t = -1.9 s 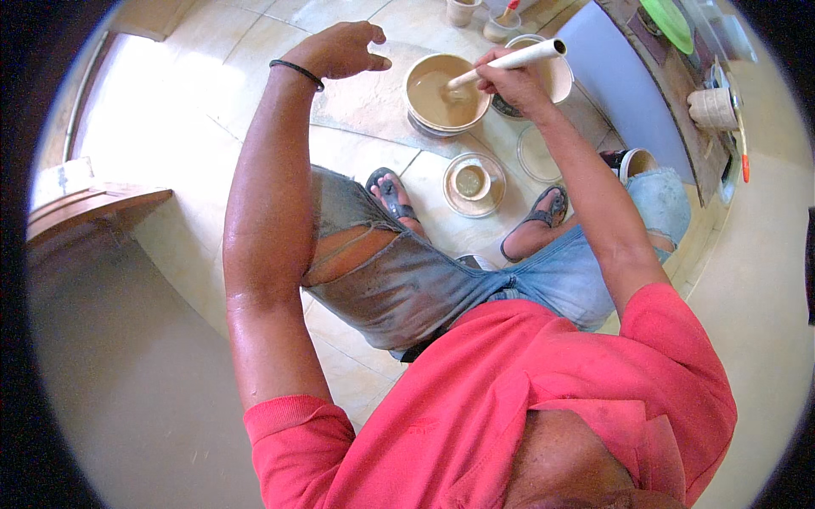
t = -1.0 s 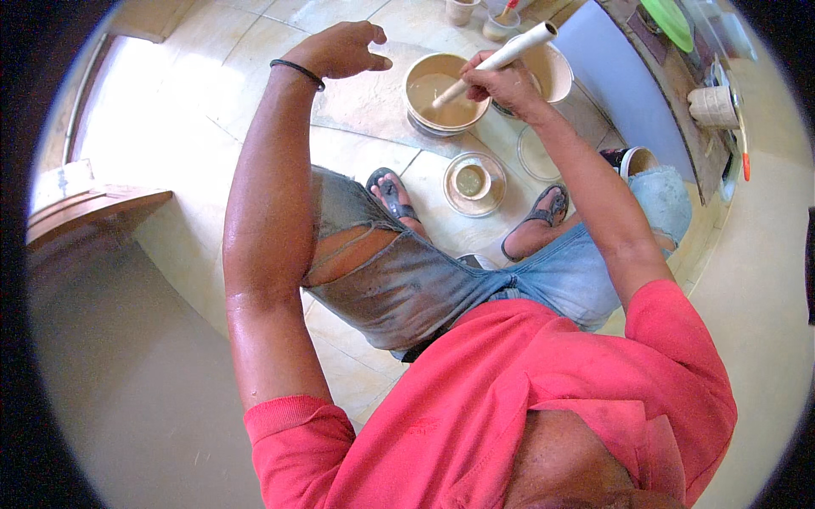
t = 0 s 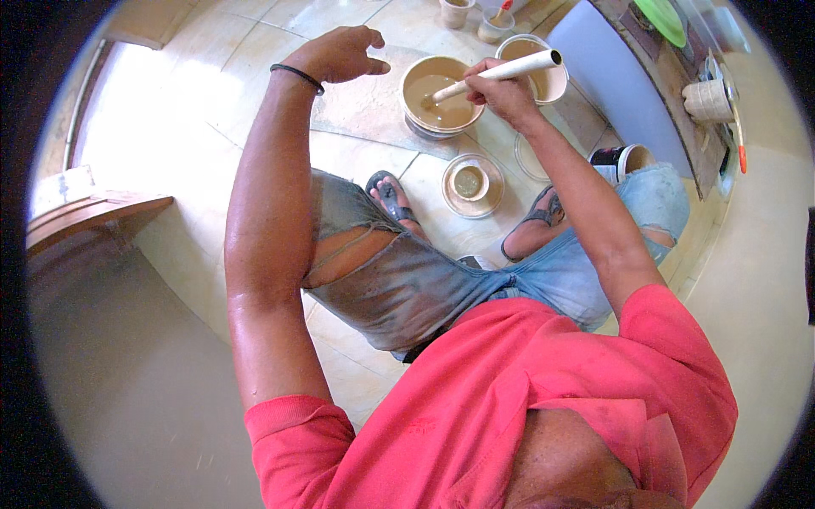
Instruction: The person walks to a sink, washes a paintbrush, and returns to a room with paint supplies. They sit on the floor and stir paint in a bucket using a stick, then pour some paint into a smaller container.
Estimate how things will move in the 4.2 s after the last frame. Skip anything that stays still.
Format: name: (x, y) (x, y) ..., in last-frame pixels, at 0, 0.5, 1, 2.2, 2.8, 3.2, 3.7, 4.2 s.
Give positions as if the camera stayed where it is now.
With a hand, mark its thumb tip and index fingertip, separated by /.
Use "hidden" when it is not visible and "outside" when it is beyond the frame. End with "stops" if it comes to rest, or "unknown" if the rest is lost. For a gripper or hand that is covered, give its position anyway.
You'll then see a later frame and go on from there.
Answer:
white plastic stirring pipe: (494, 75) (566, 44) (591, 39) (503, 55) (474, 60) (474, 58) (466, 60) (428, 54)
left hand: (382, 65)/(375, 42) (379, 64)/(369, 42) (379, 65)/(371, 41) (379, 64)/(370, 41) (382, 64)/(374, 41) (380, 67)/(372, 43) (387, 65)/(379, 41) (541, 470)/(566, 453)
right hand: (469, 77)/(470, 78) (551, 35)/(551, 37) (597, 25)/(601, 27) (479, 71)/(482, 68) (452, 72)/(457, 73) (450, 73)/(454, 76) (444, 81)/(449, 83) (428, 80)/(430, 77)

